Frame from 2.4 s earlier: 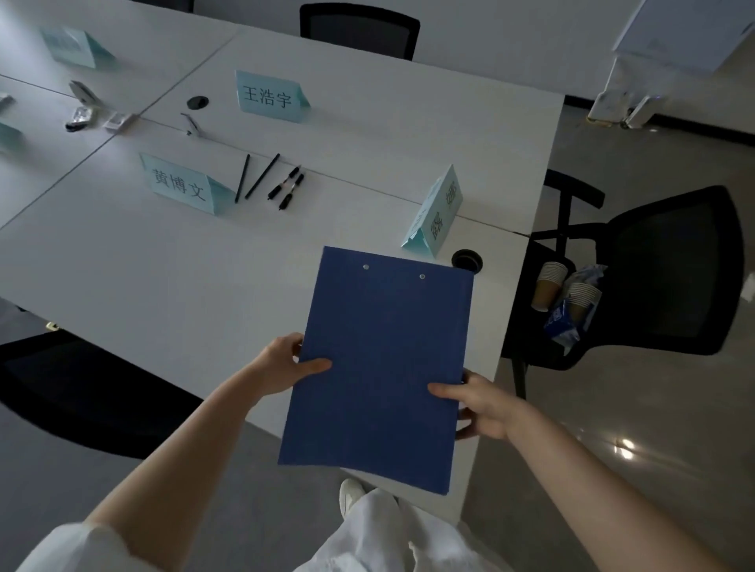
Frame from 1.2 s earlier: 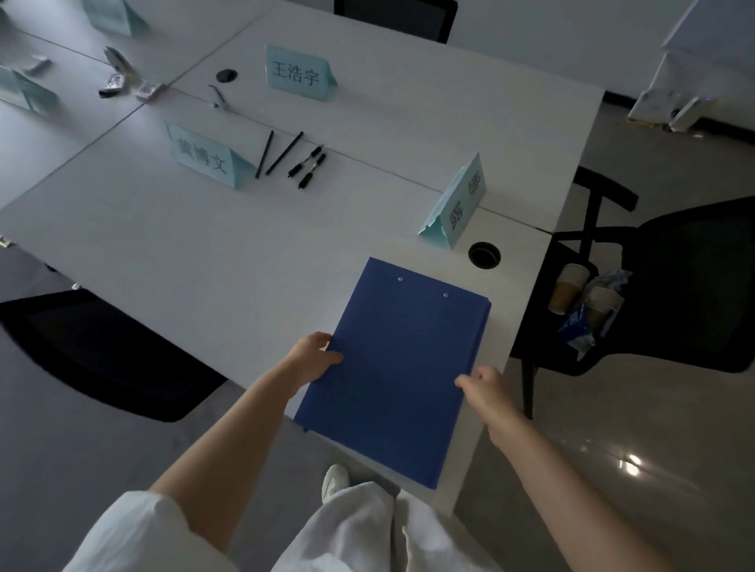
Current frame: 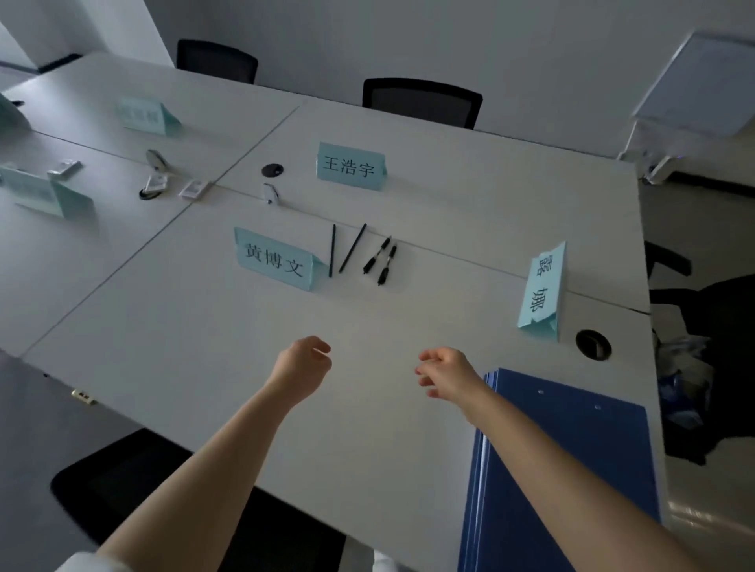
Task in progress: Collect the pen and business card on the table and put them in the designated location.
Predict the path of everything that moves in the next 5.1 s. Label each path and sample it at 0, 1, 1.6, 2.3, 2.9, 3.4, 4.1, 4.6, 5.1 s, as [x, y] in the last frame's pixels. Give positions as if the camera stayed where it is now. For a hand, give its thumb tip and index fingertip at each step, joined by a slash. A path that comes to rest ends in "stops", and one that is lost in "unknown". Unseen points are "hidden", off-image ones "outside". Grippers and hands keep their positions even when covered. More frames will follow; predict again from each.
black pen: [376, 255] [378, 247] [332, 227] [336, 246] outside outside outside outside [118, 174]
black pen: [387, 264] [386, 269] [364, 233] [381, 259] [107, 464] outside [10, 298] [66, 250] [183, 194]
dark pencil: [332, 250] [332, 250] [333, 250] [342, 256] outside outside outside outside [123, 172]
dark pencil: [353, 248] [353, 248] [353, 253] [377, 267] [107, 464] outside [25, 305] [79, 260] [191, 196]
left hand: [324, 361]/[330, 352] [370, 250]/[368, 250] [326, 241]/[331, 238] [343, 244]/[344, 248] outside outside outside outside [123, 175]/[123, 186]
right hand: [423, 371]/[418, 362] [390, 254]/[399, 258] [354, 236]/[362, 239] [374, 249]/[369, 257] [82, 454]/[66, 462] outside outside [60, 238]/[53, 241] [177, 184]/[175, 187]

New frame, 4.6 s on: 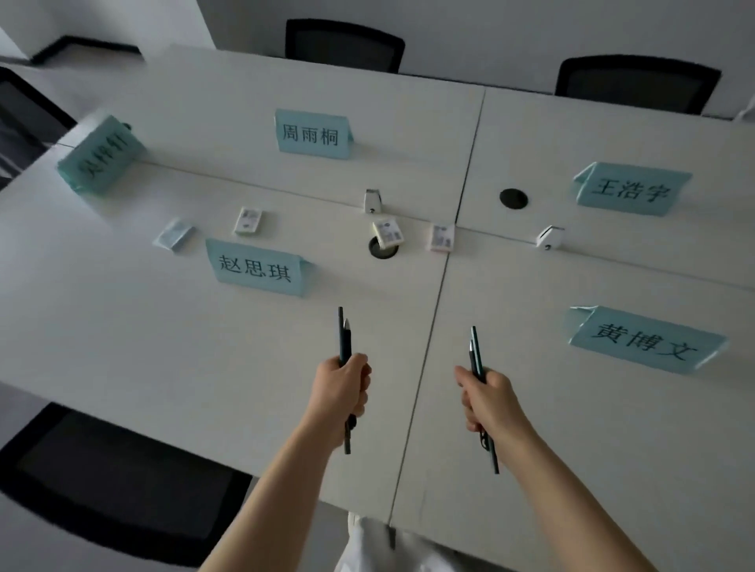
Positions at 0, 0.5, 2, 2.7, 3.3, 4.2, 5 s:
black pen: [349, 372] [377, 236] [187, 213] [172, 224] [168, 188] [372, 466] outside
black pen: [479, 393] [470, 254] [288, 203] [277, 195] [268, 189] [499, 492] outside
dark pencil: [344, 380] [376, 229] [190, 205] [178, 219] [170, 179] [374, 447] outside
dark pencil: [485, 400] [472, 249] [290, 208] [243, 204] [265, 188] [504, 502] outside
yellow-edged card pack: [387, 232] [387, 232] [192, 214] [179, 225] [183, 188] [394, 456] outside
pink-edged card pack: [441, 237] [441, 237] [275, 207] [244, 214] [258, 194] [475, 477] outside
blue-edged card pack: [173, 235] [173, 235] [169, 232] [198, 241] [210, 207] [403, 447] outside
green-edged card pack: [248, 221] [248, 221] [248, 221] [241, 220] [253, 200] [464, 492] outside
left hand: [365, 367]/[365, 374] [389, 238]/[386, 251] [201, 219]/[182, 219] [190, 234]/[166, 225] [195, 193]/[182, 196] [412, 471]/[393, 471] outside
right hand: [457, 373]/[465, 384] [461, 243]/[457, 247] [268, 206]/[280, 209] [238, 219]/[264, 210] [245, 202]/[276, 193] [456, 499]/[472, 489] outside

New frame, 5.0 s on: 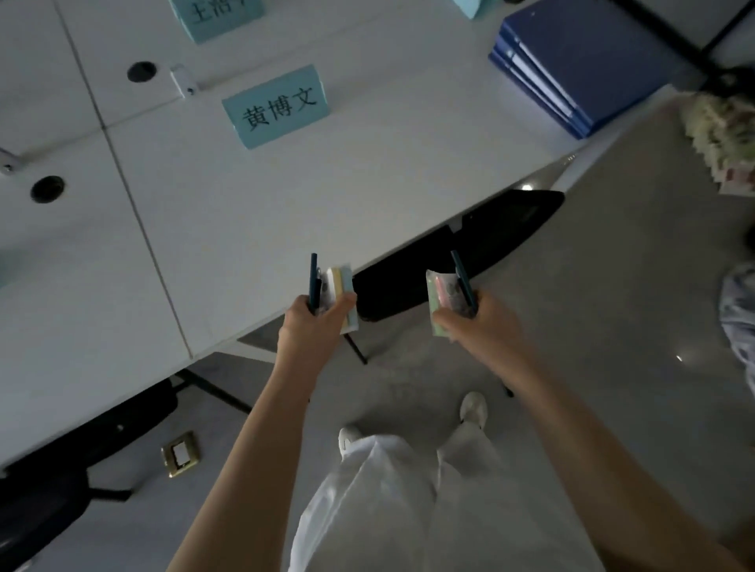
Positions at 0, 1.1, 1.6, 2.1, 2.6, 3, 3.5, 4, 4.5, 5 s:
black pen: [315, 300] [510, 158] [470, 124] [482, 115] [487, 113] [490, 109] [530, 92] [545, 92] [552, 97] [552, 97]
black pen: [470, 300] [612, 135] [528, 101] [513, 104] [515, 105] [522, 101] [547, 82] [549, 89] [559, 96] [559, 96]
dark pencil: [314, 287] [503, 152] [465, 122] [478, 115] [484, 112] [487, 109] [526, 97] [538, 104] [562, 96] [562, 96]
dark pencil: [472, 303] [633, 135] [539, 98] [523, 99] [524, 101] [540, 97] [554, 71] [556, 77] hidden hidden
yellow-edged card pack: [333, 289] [512, 161] [473, 131] [482, 124] [488, 121] stops
pink-edged card pack: [448, 295] [597, 133] [519, 108] [506, 108] [509, 111] [516, 107] stops
blue-edged card pack: [347, 298] [530, 163] [488, 128] [492, 116] [500, 112] hidden hidden hidden hidden hidden
green-edged card pack: [438, 304] [611, 128] [529, 100] [514, 97] [515, 103] hidden hidden hidden hidden hidden
left hand: [347, 289]/[328, 302] [541, 151]/[504, 172] [493, 121]/[465, 142] [501, 111]/[477, 132] [498, 106]/[480, 129] [500, 113]/[492, 127] [531, 90]/[532, 87] [546, 97]/[536, 100] [577, 93]/[576, 86] [676, 61]/[667, 56]
right hand: [437, 311]/[450, 309] [602, 133]/[603, 154] [526, 103]/[531, 110] [510, 105]/[523, 106] [514, 107]/[526, 104] [526, 98]/[531, 104] [555, 70]/[547, 73] [569, 64]/[552, 69] [626, 73]/[611, 77] [707, 43]/[695, 45]

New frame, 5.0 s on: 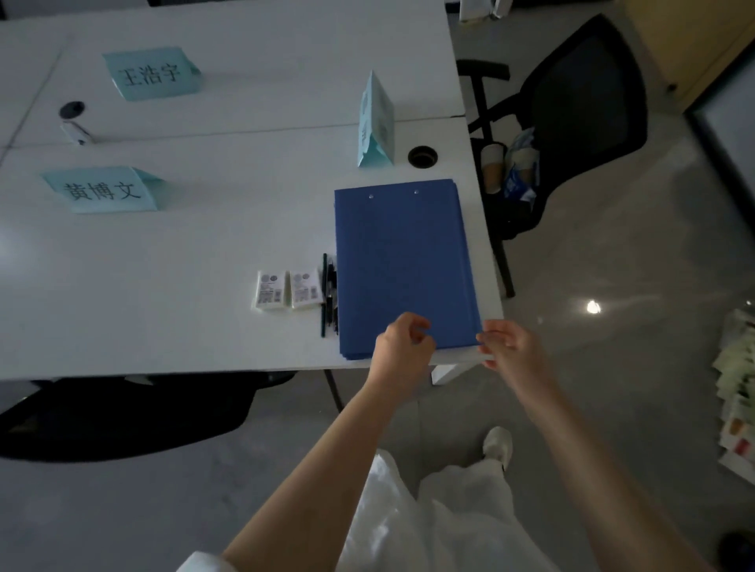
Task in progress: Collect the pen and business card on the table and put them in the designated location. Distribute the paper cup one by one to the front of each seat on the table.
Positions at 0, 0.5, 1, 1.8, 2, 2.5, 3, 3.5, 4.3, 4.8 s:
stack of paper cups: [492, 167] [492, 167] [492, 167] [492, 167] [494, 163] [488, 179] [497, 147] [560, 119] [531, 152] [547, 183]
brown paper cup: hidden hidden hidden hidden hidden hidden hidden hidden [551, 29] [471, 79]
left hand: [423, 338]/[427, 324] [538, 291]/[535, 282] [524, 196]/[518, 191] [521, 162]/[510, 169] [504, 168]/[492, 177] [500, 180]/[480, 191] [506, 134]/[483, 144] [613, 89]/[562, 87] [579, 111]/[534, 94] [588, 133]/[551, 142]
right hand: [482, 334]/[481, 325] [605, 269]/[597, 264] [549, 162]/[541, 162] [521, 113]/[513, 115] [507, 125]/[500, 127] [497, 143]/[500, 142] [518, 101]/[508, 107] [591, 53]/[581, 52] [527, 44]/[524, 45] [462, 105]/[458, 106]

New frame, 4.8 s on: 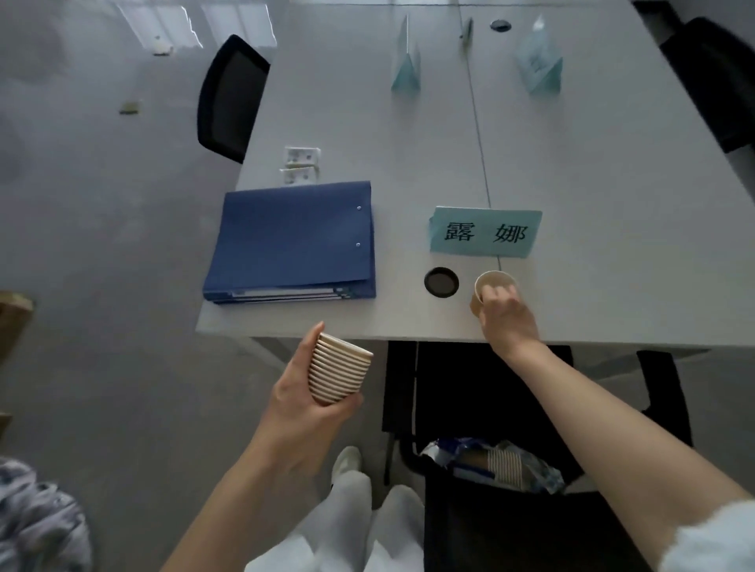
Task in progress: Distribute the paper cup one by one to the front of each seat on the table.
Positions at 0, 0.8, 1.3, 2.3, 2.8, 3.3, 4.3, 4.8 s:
stack of paper cups: [336, 370] [243, 375] [77, 354] [71, 154] [116, 71] [192, 36] outside outside
brown paper cup: [493, 292] [383, 296] hidden hidden hidden hidden hidden hidden
brown paper cup: hidden hidden hidden [112, 129] [164, 74] [303, 75] [321, 93] [321, 93]
left hand: [358, 397]/[322, 321] [215, 414]/[205, 336] [4, 378]/[5, 309] [37, 135]/[29, 98] [79, 45]/[83, 10] [169, 11]/outside outside outside
right hand: [487, 307]/[489, 304] [211, 366]/[203, 345] [17, 340]/[17, 325] [65, 91]/[75, 91] [115, 38]/[118, 33] [273, 40]/[280, 38] outside outside

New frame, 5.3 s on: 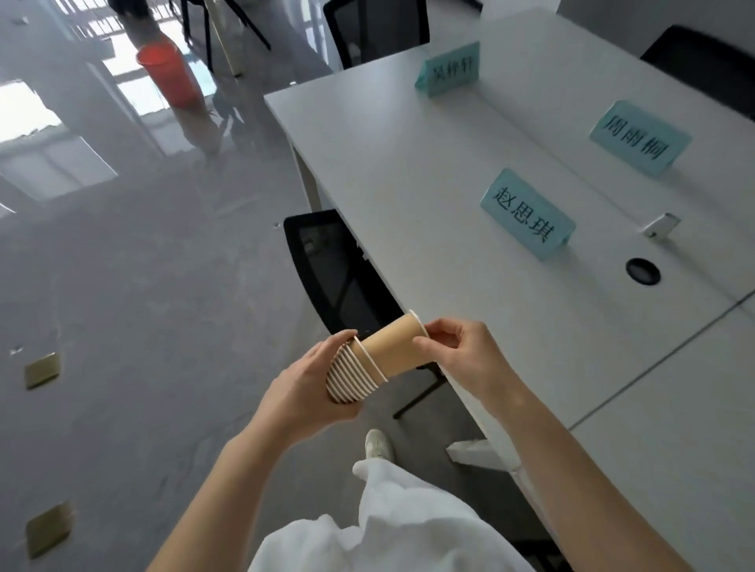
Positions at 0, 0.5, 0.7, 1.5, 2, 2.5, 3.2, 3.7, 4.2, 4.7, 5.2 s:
stack of paper cups: [350, 374] [344, 291] [346, 292] [277, 261] [142, 207] [153, 142] [189, 44] outside outside outside outside
brown paper cup: [394, 346] [475, 271] [473, 283] [472, 287] [472, 287] hidden hidden hidden hidden hidden hidden
brown paper cup: hidden hidden hidden [261, 209] [101, 151] [118, 79] outside outside outside outside outside
left hand: [359, 409]/[358, 333] [357, 317]/[347, 257] [358, 319]/[348, 260] [288, 282]/[282, 230] [149, 226]/[151, 183] [162, 158]/[154, 129] [189, 56]/[194, 34] outside outside outside outside
right hand: [415, 340]/[414, 336] [478, 271]/[474, 271] [471, 284]/[470, 285] [293, 255]/[284, 249] [150, 202]/[153, 199] [161, 135]/[163, 133] [200, 38]/[200, 39] outside [335, 14]/[333, 17] [380, 33]/[379, 33] outside

